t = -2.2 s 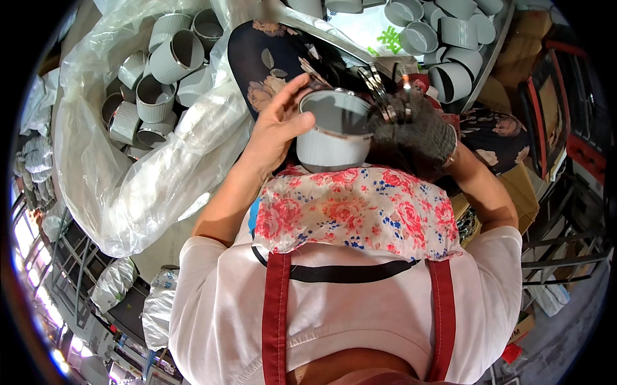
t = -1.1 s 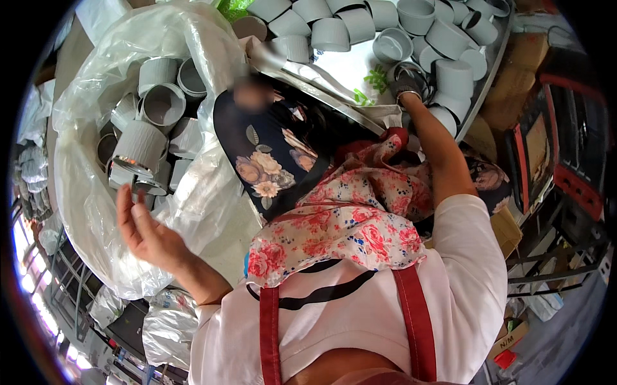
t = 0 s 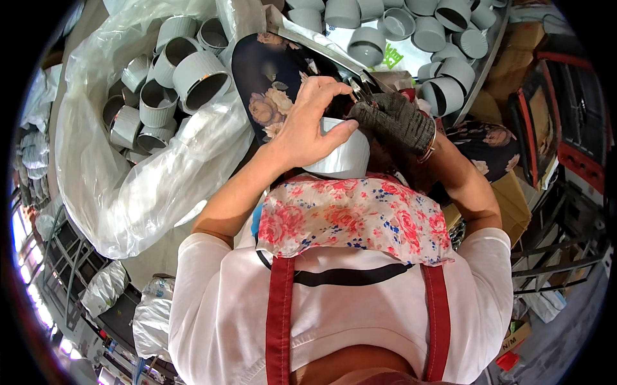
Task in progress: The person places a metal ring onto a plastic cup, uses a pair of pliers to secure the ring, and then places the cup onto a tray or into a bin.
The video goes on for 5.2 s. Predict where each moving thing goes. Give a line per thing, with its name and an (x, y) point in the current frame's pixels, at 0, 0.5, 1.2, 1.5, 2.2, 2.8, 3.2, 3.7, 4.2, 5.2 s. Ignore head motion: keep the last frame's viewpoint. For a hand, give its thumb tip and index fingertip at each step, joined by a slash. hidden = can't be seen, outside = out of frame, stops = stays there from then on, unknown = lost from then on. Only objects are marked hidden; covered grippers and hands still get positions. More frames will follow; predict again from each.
gray ribbed plastic cup: (337, 149) (330, 153) (339, 156) (334, 178) (127, 82) stops
gray ribbed plastic cup: (366, 46) (366, 46) (366, 46) (366, 46) (376, 48) (359, 139) (345, 150) (332, 150) stops
bunch of shiny metal rings: (361, 90) (372, 90) (366, 101) (336, 104) (376, 47) (386, 72) (353, 101) (353, 97) (358, 101) (381, 108)
left hand: (347, 121)/(347, 95) (314, 135)/(318, 125) (315, 117)/(330, 112) (319, 123)/(321, 125) (171, 109)/(168, 92) (373, 129)/(382, 61) (356, 131)/(339, 90) (335, 124)/(331, 92) (330, 139)/(325, 128) (307, 117)/(323, 114)
right hand: (366, 129)/(353, 115) (355, 132)/(356, 124) (367, 132)/(356, 115) (341, 125)/(335, 115) (381, 65)/(376, 63) (386, 113)/(371, 103) (373, 131)/(356, 117) (364, 135)/(355, 126) (355, 137)/(346, 127) (365, 137)/(356, 118)

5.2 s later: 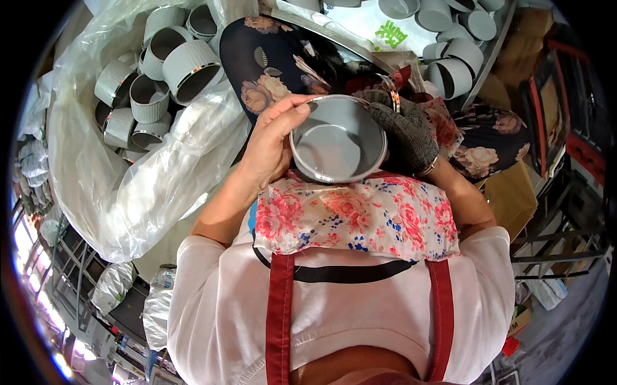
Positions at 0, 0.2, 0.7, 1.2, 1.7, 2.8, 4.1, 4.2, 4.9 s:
gray ribbed plastic cup: (337, 139) (340, 166) (331, 166) (105, 88) (105, 102) (105, 102) (105, 102) (105, 102) hidden
gray ribbed plastic cup: (398, 6) (398, 6) (398, 6) (401, 6) (355, 103) (323, 144) (340, 173) (339, 163) (85, 94)
bunch of shiny metal rings: (388, 94) (351, 102) (336, 95) (411, 17) (402, 38) (354, 81) (356, 111) (358, 101) (409, 25)
left hand: (307, 106)/(324, 102) (320, 122)/(322, 131) (317, 115)/(322, 107) (113, 135)/(104, 122) (376, 86)/(379, 12) (317, 142)/(316, 126) (331, 129)/(327, 134) (326, 124)/(330, 119) (182, 79)/(172, 59)
right hand: (371, 124)/(361, 105) (366, 136)/(357, 121) (337, 114)/(346, 113) (392, 16)/(395, 16) (397, 85)/(386, 81) (364, 129)/(348, 120) (352, 141)/(348, 131) (355, 122)/(352, 114) (395, 36)/(400, 36)

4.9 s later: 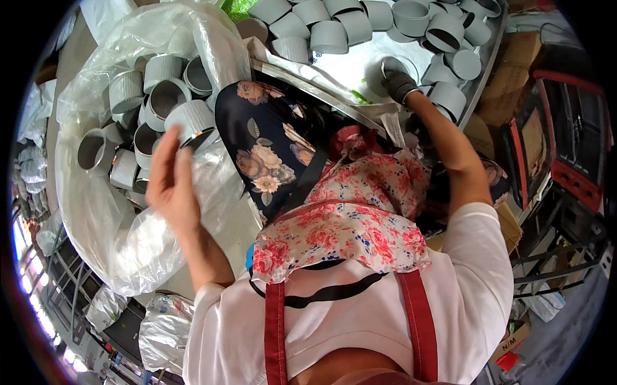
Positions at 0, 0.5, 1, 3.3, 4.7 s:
gray ribbed plastic cup: (94, 151) (119, 149) (119, 149) hidden hidden
gray ribbed plastic cup: (395, 75) (325, 203) (323, 209) hidden hidden
bunch of shiny metal rings: (395, 69) (326, 180) (322, 192) hidden hidden
left hand: (184, 152)/(174, 132) (319, 199)/(325, 180) (304, 185)/(304, 187) outside/(300, 5) (357, 1)/(356, 1)
right hand: (381, 82)/(386, 80) (352, 196)/(336, 183) (353, 213)/(345, 208) (458, 20)/(455, 15) (430, 27)/(433, 27)

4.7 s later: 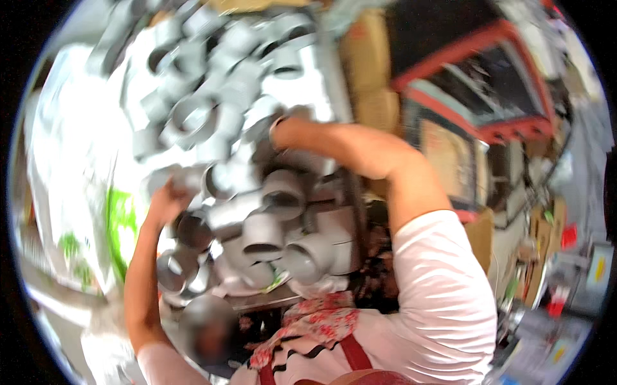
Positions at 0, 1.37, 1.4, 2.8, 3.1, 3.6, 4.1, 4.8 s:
bunch of shiny metal rings: hidden hidden hidden hidden hidden hidden (408, 235) (475, 85)
left hand: (188, 197)/(188, 189) (210, 262)/(206, 255) (211, 261)/(206, 254) (218, 271)/(208, 263) (204, 271)/(197, 263) (202, 270)/(194, 264) (208, 269)/(201, 262) (211, 270)/(203, 261)
right hand: (257, 165)/(262, 150) (437, 58)/(443, 50) (437, 58)/(444, 49) (414, 246)/(417, 246) (383, 234)/(387, 226) (374, 232)/(377, 224) (411, 234)/(411, 228) (474, 104)/(476, 106)

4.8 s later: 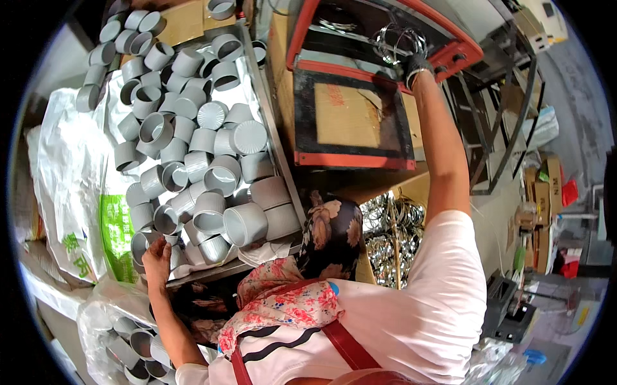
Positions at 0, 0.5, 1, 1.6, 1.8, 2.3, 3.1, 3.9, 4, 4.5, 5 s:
gray ribbed plastic cup: (147, 246) (147, 246) (149, 247) (157, 250) (179, 244) (183, 240) (233, 305) (229, 343) (226, 345) (230, 347) (236, 345)
bunch of shiny metal rings: hidden hidden hidden hidden hidden (343, 21) (219, 259) (214, 312) stops
left hand: (167, 246)/(163, 240) (170, 242)/(165, 235) (134, 250)/(130, 247) (143, 261)/(147, 266) (163, 249)/(168, 255) (171, 242)/(175, 249) (209, 295)/(209, 298) (209, 329)/(203, 328) (208, 330)/(202, 331) (211, 337)/(206, 337) (224, 342)/(220, 336)
right hand: (401, 62)/(406, 63) (409, 39)/(404, 43) (378, 64)/(372, 65) (339, 22)/(346, 16) (327, 20)/(334, 15) (335, 19)/(348, 15) (238, 280)/(231, 271) (231, 327)/(233, 321) (228, 325)/(229, 322) (227, 325)/(223, 317) (235, 329)/(228, 319)

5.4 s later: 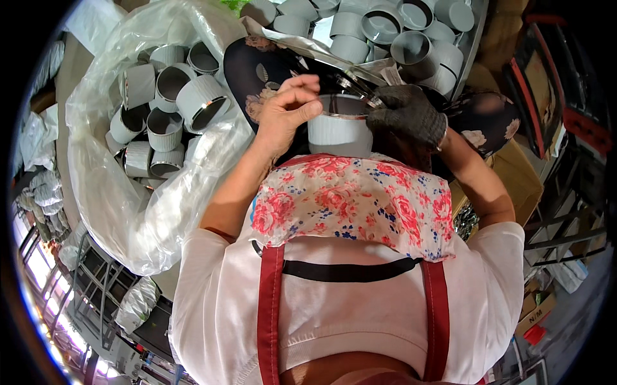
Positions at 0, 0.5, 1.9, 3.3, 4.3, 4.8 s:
gray ribbed plastic cup: (340, 126) (350, 148) (136, 116) stops
gray ribbed plastic cup: (415, 53) (415, 53) (345, 131) (341, 130) (347, 144) (225, 127)
bunch of shiny metal rings: (355, 85) (371, 91) (367, 82) (365, 84) (378, 95) (407, 18)
left hand: (318, 102)/(320, 90) (331, 105)/(342, 105) (354, 112)/(349, 87) (335, 117)/(336, 110) (323, 110)/(335, 99) (178, 134)/(163, 121)
right hand: (372, 123)/(371, 109) (376, 122)/(366, 95) (377, 114)/(374, 109) (361, 117)/(357, 108) (373, 128)/(359, 110) (389, 51)/(394, 43)

